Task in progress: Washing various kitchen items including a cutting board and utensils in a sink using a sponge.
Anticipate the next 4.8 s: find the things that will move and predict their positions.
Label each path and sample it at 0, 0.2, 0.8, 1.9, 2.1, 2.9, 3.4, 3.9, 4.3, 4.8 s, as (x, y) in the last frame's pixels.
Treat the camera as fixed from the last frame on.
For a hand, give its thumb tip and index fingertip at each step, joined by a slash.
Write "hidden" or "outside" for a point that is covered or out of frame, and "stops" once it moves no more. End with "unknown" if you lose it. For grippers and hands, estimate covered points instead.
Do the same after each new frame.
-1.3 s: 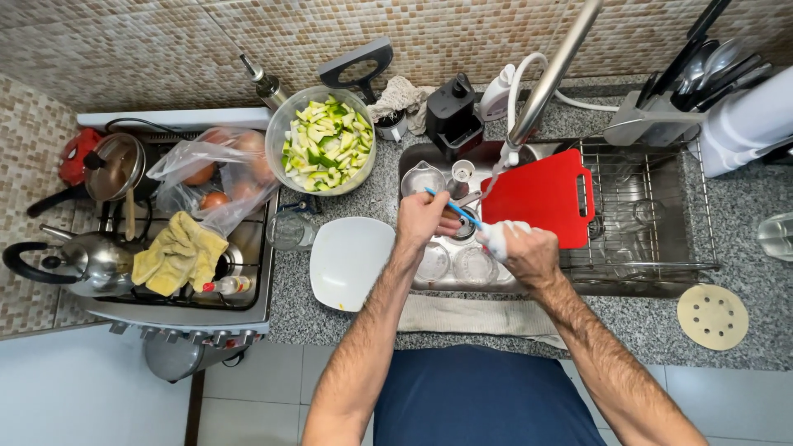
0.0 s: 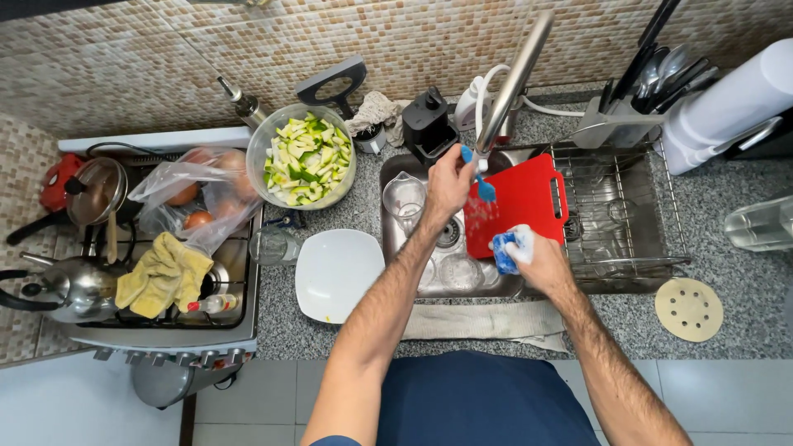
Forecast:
small blue spatula: (478, 177) (471, 180) (461, 172) (601, 66) (617, 89) stops
soapy blue sponge: (506, 251) (510, 254) (506, 259) (517, 270) (519, 265) (524, 279) (494, 239) (490, 225) (502, 236) (486, 256)
steel immersion blender shaft: (439, 190) (439, 190) (439, 190) (439, 190) (439, 190) (439, 213) (439, 231) (445, 254) (453, 252) (447, 257)
left hand: (475, 164)/(474, 162) (472, 171)/(474, 170) (454, 164)/(462, 161) (606, 106)/(608, 102) (486, 217)/(487, 214) (447, 194)/(438, 170) (414, 234)/(402, 219) (428, 281)/(423, 261) (454, 258)/(461, 254) (453, 257)/(461, 250)
right hand: (505, 249)/(506, 235) (510, 252)/(510, 237) (506, 258)/(505, 242) (518, 272)/(520, 260) (512, 275)/(518, 255) (521, 281)/(529, 262) (488, 222)/(486, 223) (452, 244)/(487, 206) (484, 253)/(491, 215) (487, 253)/(483, 236)

